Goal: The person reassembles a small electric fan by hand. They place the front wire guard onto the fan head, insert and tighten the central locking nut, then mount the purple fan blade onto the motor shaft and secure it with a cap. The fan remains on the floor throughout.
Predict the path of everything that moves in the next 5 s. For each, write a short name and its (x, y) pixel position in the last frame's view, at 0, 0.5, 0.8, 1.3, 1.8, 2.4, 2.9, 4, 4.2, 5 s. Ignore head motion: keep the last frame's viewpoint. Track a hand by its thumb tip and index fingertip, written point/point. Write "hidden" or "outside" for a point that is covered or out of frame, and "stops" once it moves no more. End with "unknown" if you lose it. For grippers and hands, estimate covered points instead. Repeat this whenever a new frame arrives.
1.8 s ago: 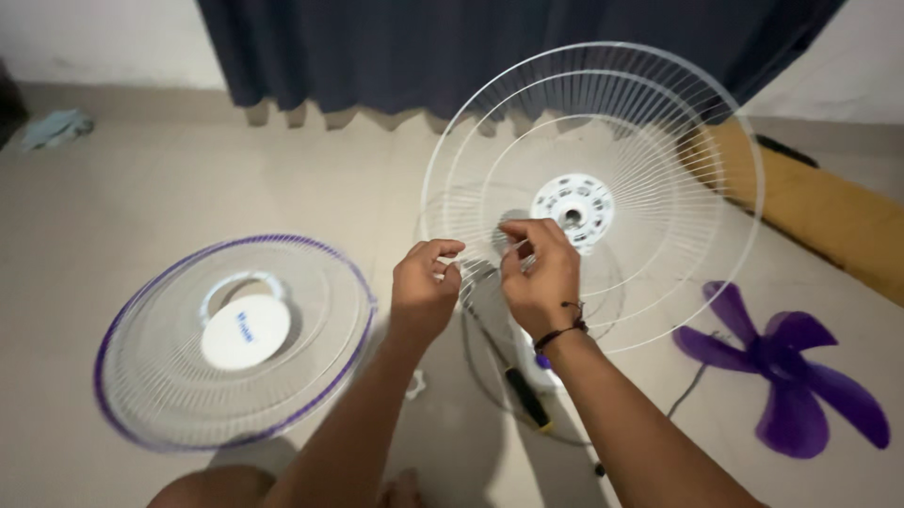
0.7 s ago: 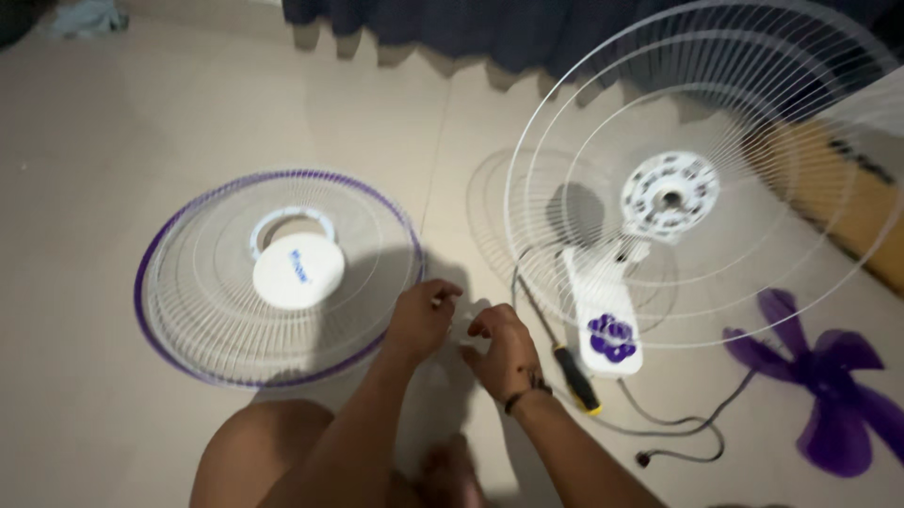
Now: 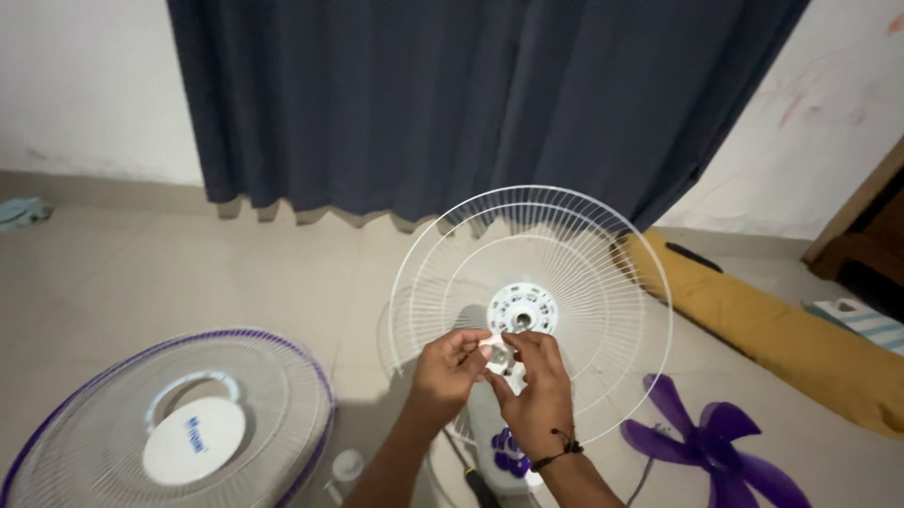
white plastic locking nut: (499, 354) (528, 332) (529, 327) stops
left hand: (487, 349)/(492, 337) (509, 337)/(510, 322) (513, 334)/(509, 320) (513, 332)/(509, 318) (509, 329)/(506, 315) (505, 338)/(502, 322) (506, 341)/(503, 326) (508, 344)/(505, 328) (508, 345)/(505, 329) (535, 335)/(519, 325)
right hand: (490, 379)/(503, 334) (521, 355)/(535, 317) (525, 348)/(536, 311) (527, 344)/(534, 307) (525, 358)/(540, 317) (553, 364)/(546, 345) (553, 364)/(544, 354) (551, 362)/(541, 336) (543, 353)/(543, 317) (540, 337)/(533, 312)

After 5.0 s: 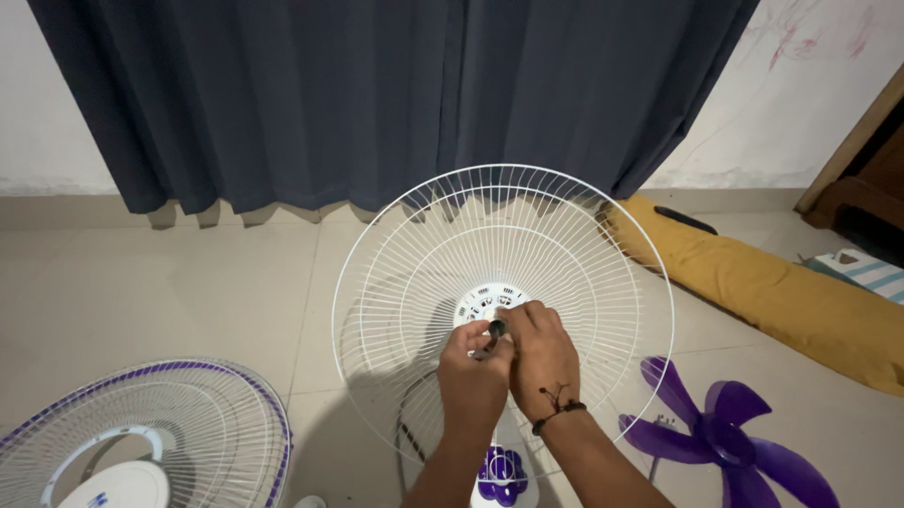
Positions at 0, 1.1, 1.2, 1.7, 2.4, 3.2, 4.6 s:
left hand: (505, 338)/(487, 326) (502, 335)/(477, 336) (504, 340)/(495, 347) (504, 339)/(498, 356) (477, 346)/(482, 348) (505, 332)/(477, 319) (507, 339)/(497, 345)
right hand: (511, 339)/(500, 312) (504, 333)/(520, 329) (506, 333)/(520, 331) (500, 332)/(522, 338) (548, 372)/(560, 353) (524, 349)/(537, 314) (510, 335)/(517, 322)

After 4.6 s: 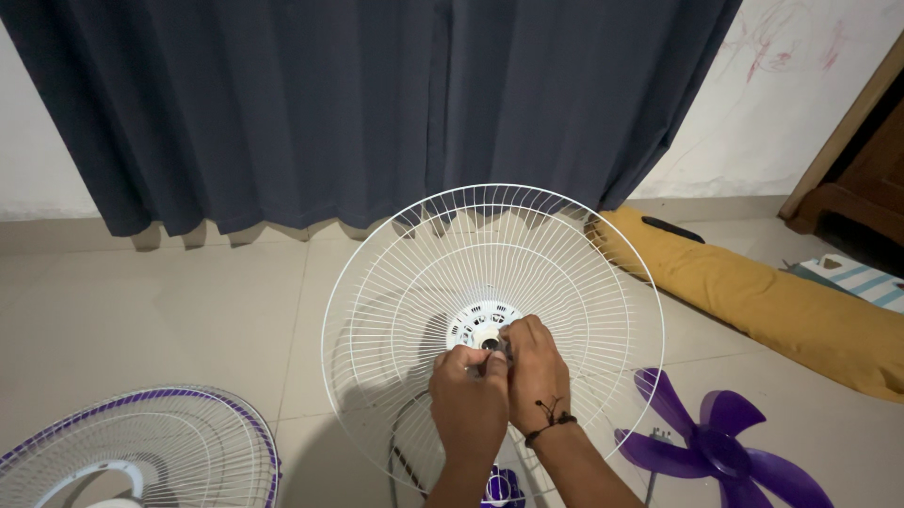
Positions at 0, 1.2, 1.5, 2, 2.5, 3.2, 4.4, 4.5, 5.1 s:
left hand: (498, 358)/(489, 364) (336, 334)/(319, 312) (324, 337)/(328, 322) (325, 349)/(336, 324) (335, 358)/(346, 329) (332, 358)/(345, 329) (325, 349)/(325, 340) stops
right hand: (501, 353)/(508, 340) (638, 321)/(667, 295) (658, 325)/(657, 309) (480, 376)/(506, 342) (479, 362)/(509, 342) (476, 357)/(513, 347) (634, 348)/(643, 349) (637, 347)/(640, 349) (486, 373)/(493, 331)

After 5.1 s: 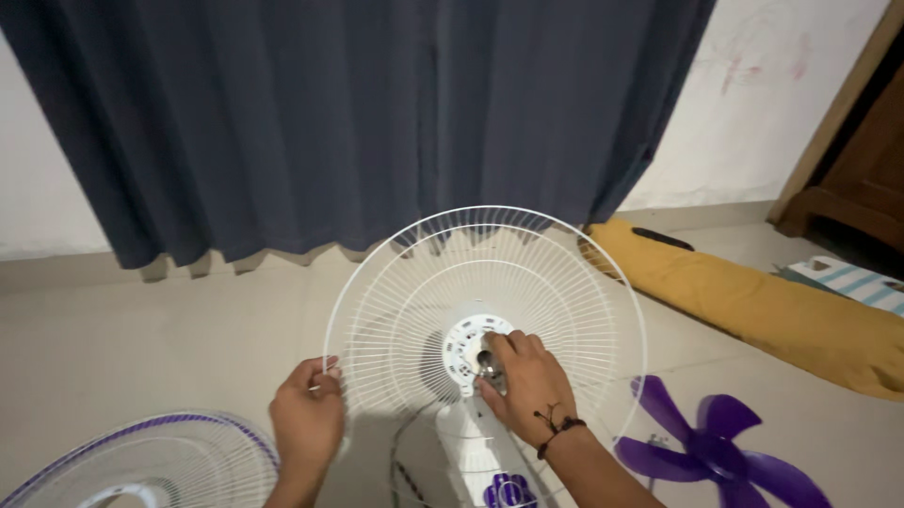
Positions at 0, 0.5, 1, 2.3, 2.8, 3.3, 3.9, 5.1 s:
purple five-blade fan propeller: (716, 456) (716, 456) (716, 456) (716, 456) (716, 456) (716, 456) (696, 455) (547, 362)
white wire fan guard: (482, 351) (477, 353) (475, 352) (541, 389) outside stops
left hand: (330, 368)/(334, 361) (333, 372)/(335, 368) (332, 374)/(335, 367) (330, 363)/(328, 369) (342, 376)/(310, 353) (615, 421)/(611, 386) (618, 456)/(602, 455) (420, 376)/(401, 338)
right hand: (485, 385)/(489, 343) (481, 377)/(495, 355) (477, 374)/(495, 354) (634, 369)/(636, 369) (640, 387)/(634, 368) (714, 416)/(719, 397) (798, 505)/(824, 489) (635, 369)/(651, 364)

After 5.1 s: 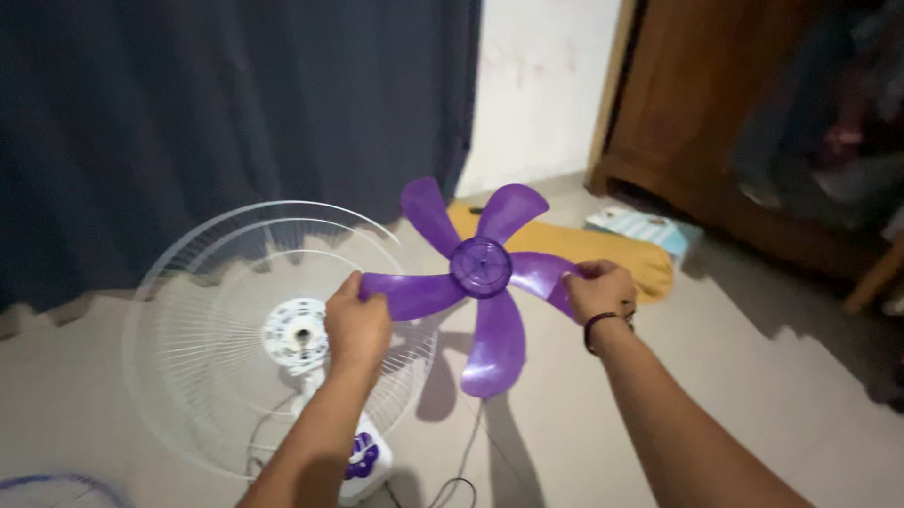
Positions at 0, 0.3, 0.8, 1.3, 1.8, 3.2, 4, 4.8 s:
purple five-blade fan propeller: (480, 267) (417, 247) (395, 262) (408, 270) (421, 273) (418, 265) (419, 271) (418, 275)
left hand: (373, 291)/(356, 264) (290, 285)/(284, 261) (278, 310)/(270, 287) (302, 316)/(292, 294) (317, 318)/(308, 296) (330, 330)/(317, 317) (332, 339)/(321, 326) (329, 344)/(316, 329)
right hand: (564, 274)/(579, 270) (514, 254)/(525, 247) (497, 262)/(507, 255) (508, 271)/(517, 266) (513, 274)/(522, 269) (507, 250)/(516, 238) (509, 255)/(517, 242) (509, 259)/(517, 247)

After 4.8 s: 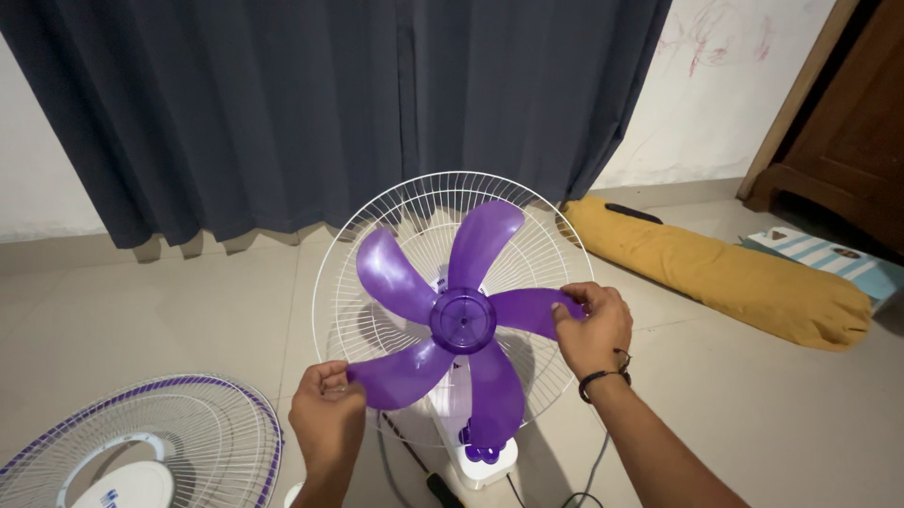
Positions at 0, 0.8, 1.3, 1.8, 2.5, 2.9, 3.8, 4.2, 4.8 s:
left hand: (356, 384)/(344, 366) (365, 387)/(353, 374) (381, 407)/(374, 396) (443, 341)/(421, 343) (436, 338)/(424, 329) (467, 334)/(454, 324) (468, 330)/(463, 323) (411, 333)/(407, 324) (332, 396)/(332, 416)
right hand: (556, 306)/(565, 294) (553, 298)/(560, 286) (543, 283)/(545, 262) (483, 324)/(486, 296) (483, 332)/(494, 316) (502, 332)/(505, 310) (499, 357)/(512, 314) (476, 374)/(487, 378) (392, 421)/(394, 425)

